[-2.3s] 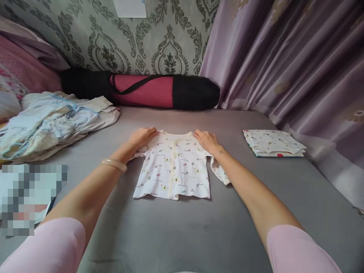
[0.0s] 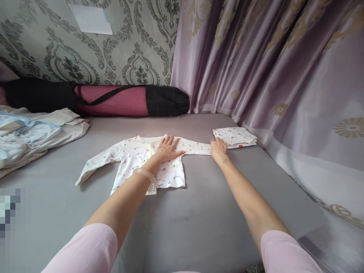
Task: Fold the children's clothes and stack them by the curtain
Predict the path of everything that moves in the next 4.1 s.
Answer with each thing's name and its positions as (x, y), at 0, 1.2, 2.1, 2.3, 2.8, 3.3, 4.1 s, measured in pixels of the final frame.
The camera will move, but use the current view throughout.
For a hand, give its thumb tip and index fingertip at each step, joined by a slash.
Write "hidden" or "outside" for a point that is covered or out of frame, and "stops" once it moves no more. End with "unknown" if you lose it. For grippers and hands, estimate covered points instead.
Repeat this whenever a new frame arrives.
left hand: (184, 152)/(179, 139) (185, 153)/(178, 139) (95, 171)/(87, 173) (80, 167)/(82, 164) (67, 162)/(64, 165) (66, 149)/(63, 148) (106, 151)/(111, 144)
right hand: (212, 144)/(209, 143) (205, 154)/(212, 148) (135, 148)/(135, 141) (124, 148)/(130, 140) (122, 150)/(128, 141) (121, 150)/(127, 141) (119, 151)/(125, 142)

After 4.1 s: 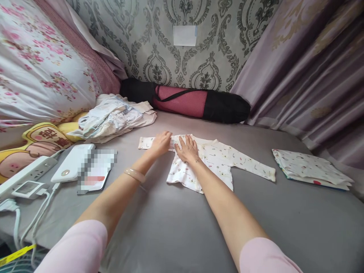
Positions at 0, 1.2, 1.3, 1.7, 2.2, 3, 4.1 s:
left hand: (167, 141)/(171, 136) (172, 188)/(169, 176) (171, 186)/(170, 177) (171, 184)/(168, 178) (170, 177)/(169, 176) (167, 179)/(171, 174) (240, 199)/(236, 201)
right hand: (176, 144)/(180, 137) (235, 202)/(237, 194) (234, 207)/(236, 199) (234, 201)/(232, 196) (233, 196)/(231, 194) (244, 199)/(232, 189) (237, 168)/(230, 167)

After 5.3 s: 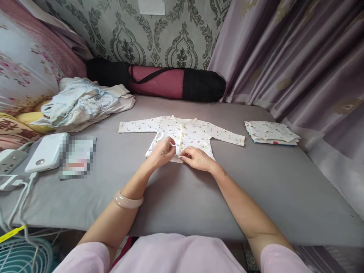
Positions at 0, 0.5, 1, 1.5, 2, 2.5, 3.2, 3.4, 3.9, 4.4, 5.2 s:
left hand: (174, 149)/(176, 146) (182, 160)/(179, 159) (182, 155)/(183, 157) (179, 154)/(180, 159) (181, 154)/(186, 147) (185, 158)/(186, 148) (188, 159)/(189, 149) (188, 160)/(187, 149) (190, 159)/(188, 147) (193, 147)/(187, 149) (196, 141)/(197, 135)
right hand: (182, 158)/(182, 159) (191, 141)/(191, 144) (193, 140)/(191, 143) (184, 152)/(180, 155) (185, 152)/(185, 141) (189, 151)/(196, 140) (213, 161)/(216, 167) (213, 161)/(218, 169) (197, 158)/(199, 146) (211, 141)/(205, 142) (240, 143)/(241, 140)

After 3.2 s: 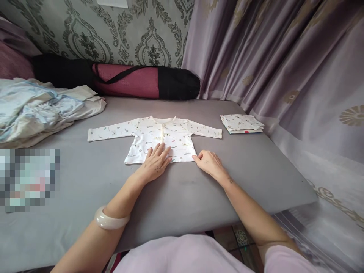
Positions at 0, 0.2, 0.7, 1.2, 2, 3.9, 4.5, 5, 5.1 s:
left hand: (170, 158)/(171, 148) (170, 160)/(169, 148) (173, 158)/(170, 146) (174, 146)/(169, 148) (178, 139)/(178, 133) (189, 132)/(188, 123) (191, 134)/(191, 123) (179, 129)/(178, 120) (171, 123)/(169, 119)
right hand: (195, 156)/(198, 161) (195, 157)/(200, 163) (179, 156)/(180, 144) (190, 138)/(185, 139) (218, 135)/(218, 133) (218, 117)/(216, 118) (200, 103)/(200, 102) (186, 107)/(184, 105) (182, 108)/(179, 108)

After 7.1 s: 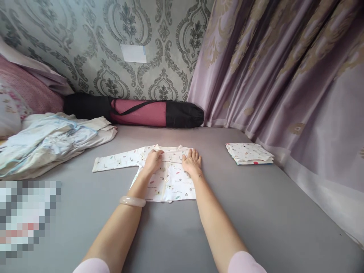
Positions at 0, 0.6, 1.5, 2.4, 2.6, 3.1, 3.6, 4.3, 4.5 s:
left hand: (159, 156)/(163, 153) (168, 161)/(170, 152) (103, 161)/(98, 162) (104, 153)/(103, 150) (104, 148)/(103, 145) (137, 132)/(135, 136) (168, 144)/(170, 148) (154, 156)/(156, 150) (150, 159)/(156, 150)
right hand: (185, 155)/(191, 150) (171, 158)/(170, 152) (169, 157)/(170, 150) (139, 158)/(144, 148) (139, 157)/(144, 149) (155, 149)/(153, 147) (180, 148)/(172, 152) (180, 153)/(178, 148) (183, 155)/(182, 148)

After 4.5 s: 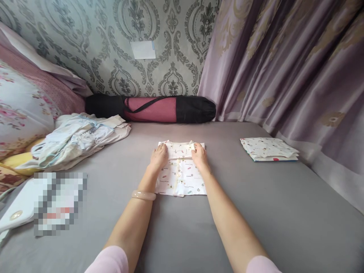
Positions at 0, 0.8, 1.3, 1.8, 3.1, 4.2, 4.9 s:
white patterned baby shirt: (180, 168) (180, 169) (180, 168) (181, 168) (179, 169) (181, 151) (181, 152)
left hand: (162, 155)/(167, 146) (175, 152)/(174, 146) (171, 151)/(162, 146) (170, 152)/(163, 145) (147, 191)/(155, 185) (160, 142)/(161, 143) (179, 153)/(180, 146)
right hand: (195, 151)/(193, 144) (175, 158)/(175, 148) (182, 154)/(186, 147) (191, 154)/(196, 146) (216, 189)/(208, 189) (203, 145)/(203, 145) (181, 151)/(179, 145)

